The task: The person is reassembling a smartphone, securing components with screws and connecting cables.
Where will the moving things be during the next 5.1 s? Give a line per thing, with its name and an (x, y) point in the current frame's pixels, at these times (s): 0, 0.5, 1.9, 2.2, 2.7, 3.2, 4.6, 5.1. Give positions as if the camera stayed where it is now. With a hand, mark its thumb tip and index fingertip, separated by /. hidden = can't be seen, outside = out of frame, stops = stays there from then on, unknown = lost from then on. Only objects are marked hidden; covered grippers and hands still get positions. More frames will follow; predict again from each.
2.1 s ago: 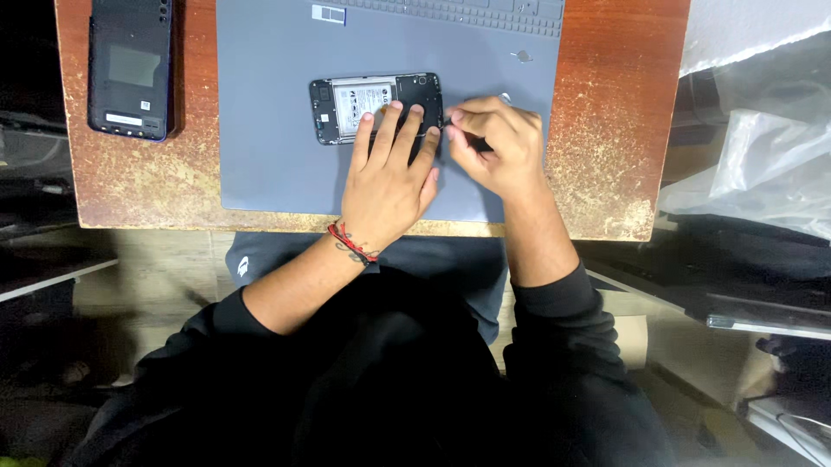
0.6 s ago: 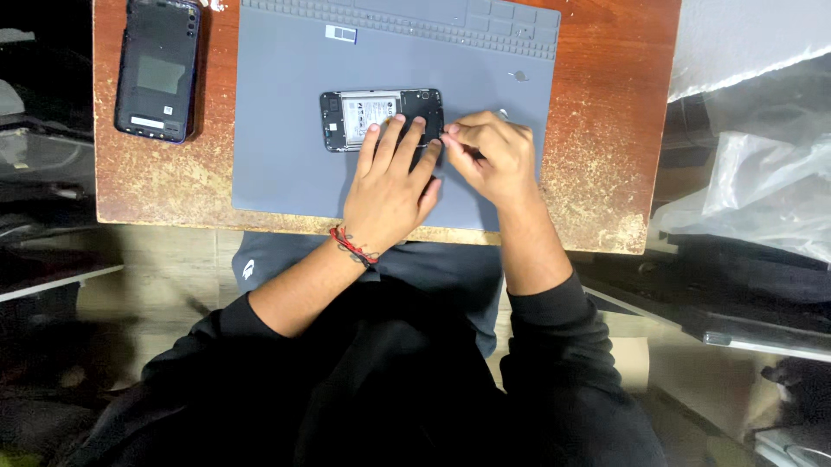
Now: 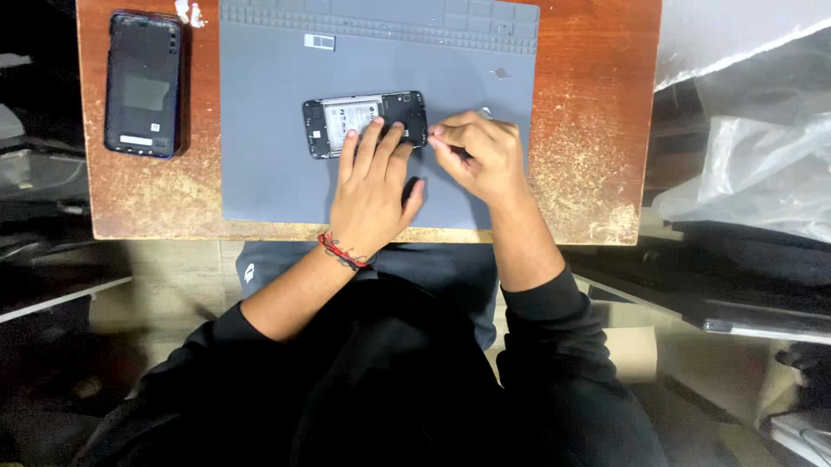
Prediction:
small black precision screwdriver: (430, 135) (429, 134) (427, 133) (426, 134) (426, 133) (424, 135) (301, 40) (302, 34)
right hand: (432, 133)/(433, 138) (429, 133)/(430, 137) (430, 131)/(432, 135) (430, 131)/(433, 135) (429, 132)/(433, 138) (427, 133)/(432, 140) (421, 56)/(416, 54) (404, 30)/(404, 35)

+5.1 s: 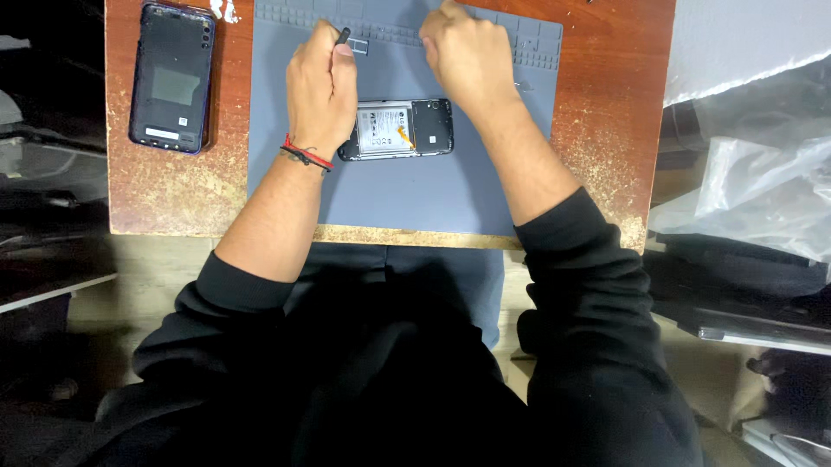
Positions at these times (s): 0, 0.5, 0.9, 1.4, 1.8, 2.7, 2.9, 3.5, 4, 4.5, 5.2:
small black precision screwdriver: (343, 36) (343, 35) (347, 35) (361, 43) stops
left hand: (338, 48)/(333, 65) (338, 47)/(331, 63) (341, 46)/(331, 65) (355, 52)/(346, 69) stops
right hand: (433, 39)/(433, 43) (428, 45)/(429, 45) (441, 28)/(454, 39) (430, 101)/(427, 104) (431, 96)/(428, 105) (419, 99)/(418, 107) (427, 102)/(418, 108) (421, 101)/(412, 101) (411, 100)/(422, 103) (420, 96)/(422, 99) (430, 97)/(427, 102)

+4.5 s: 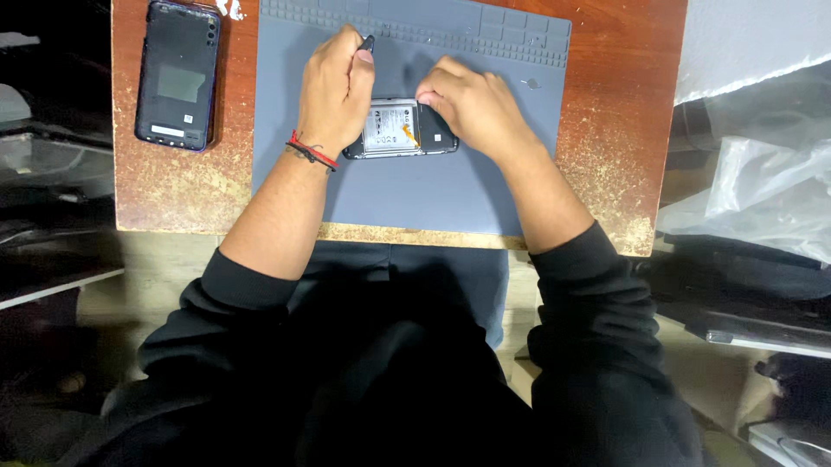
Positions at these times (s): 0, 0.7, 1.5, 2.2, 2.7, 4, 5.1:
small black precision screwdriver: (367, 44) (368, 42) (368, 43) (368, 42) (368, 41) (436, 78) (431, 78)
left hand: (360, 52)/(350, 70) (361, 51)/(350, 71) (360, 53)/(350, 70) (361, 52)/(350, 70) (361, 51)/(350, 70) (438, 85)/(427, 90) (431, 85)/(423, 88)
right hand: (425, 93)/(427, 96) (435, 94)/(432, 100) (426, 93)/(420, 99) (436, 96)/(430, 98) (426, 91)/(426, 98) (434, 76)/(442, 65) (434, 76)/(438, 70)

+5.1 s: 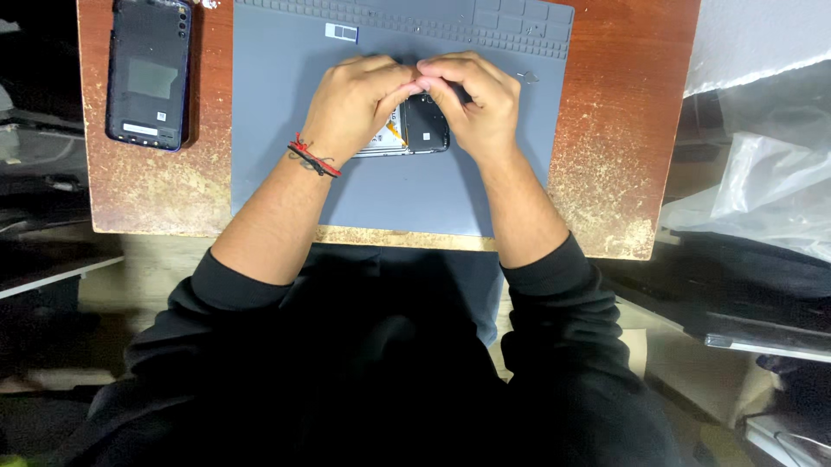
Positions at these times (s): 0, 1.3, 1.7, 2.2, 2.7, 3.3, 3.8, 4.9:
left hand: (419, 83)/(411, 86) (417, 88)/(400, 99) (416, 89)/(407, 92) stops
right hand: (419, 76)/(424, 69) (413, 83)/(418, 80) (411, 85)/(413, 82) (411, 83)/(409, 74) (408, 83)/(411, 76) (411, 82)/(419, 83) stops

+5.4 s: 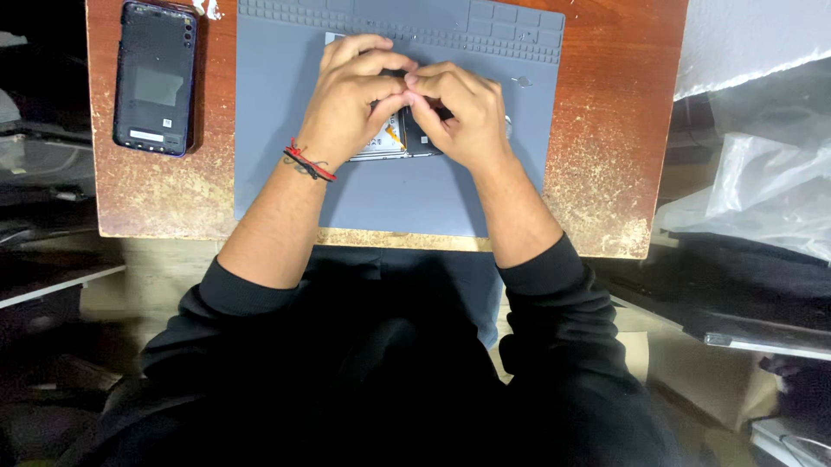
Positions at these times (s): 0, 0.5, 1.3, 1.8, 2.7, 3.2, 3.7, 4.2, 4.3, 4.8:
small black precision screwdriver: (405, 86) (409, 86) (405, 88) (406, 89) (406, 89) (412, 88) (333, 33) stops
left hand: (415, 93)/(410, 98) (418, 90)/(402, 90) (415, 90)/(403, 91) (410, 92)/(403, 89) (412, 92)/(404, 92) (409, 91)/(407, 89) (339, 49)/(352, 42) stops
right hand: (407, 90)/(415, 89) (408, 90)/(418, 89) (411, 91)/(414, 88) (411, 90)/(415, 90) (410, 91)/(417, 92) (419, 87)/(422, 78) (440, 53)/(436, 48) (427, 42)/(430, 41) (435, 44)/(429, 39) (431, 44)/(425, 26)

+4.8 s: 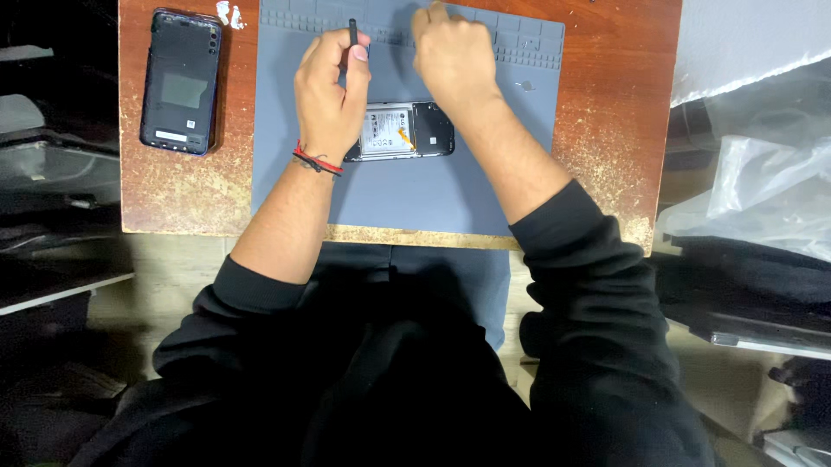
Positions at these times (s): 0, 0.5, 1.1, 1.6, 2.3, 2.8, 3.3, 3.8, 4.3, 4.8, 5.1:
small black precision screwdriver: (353, 34) (360, 33) (359, 35) (360, 37) (366, 40) (367, 40) (367, 40) (369, 41) (409, 71) (443, 76) (441, 76)
left hand: (355, 48)/(367, 45) (362, 49)/(372, 47) (361, 50)/(371, 50) (361, 52)/(371, 53) (366, 54)/(373, 60) (368, 54)/(376, 59) (368, 54)/(378, 57) (371, 56)/(379, 59) (413, 83)/(414, 78) (454, 84)/(422, 94) (445, 86)/(426, 95)
right hand: (437, 51)/(432, 34) (451, 76)/(459, 71) (459, 79)/(459, 80) (461, 74)/(464, 81) (437, 97)/(439, 99) (441, 94)/(441, 104) (441, 95)/(443, 99) (441, 97)/(437, 101) (447, 72)/(443, 62) (447, 76)/(451, 63) (443, 76)/(446, 67)

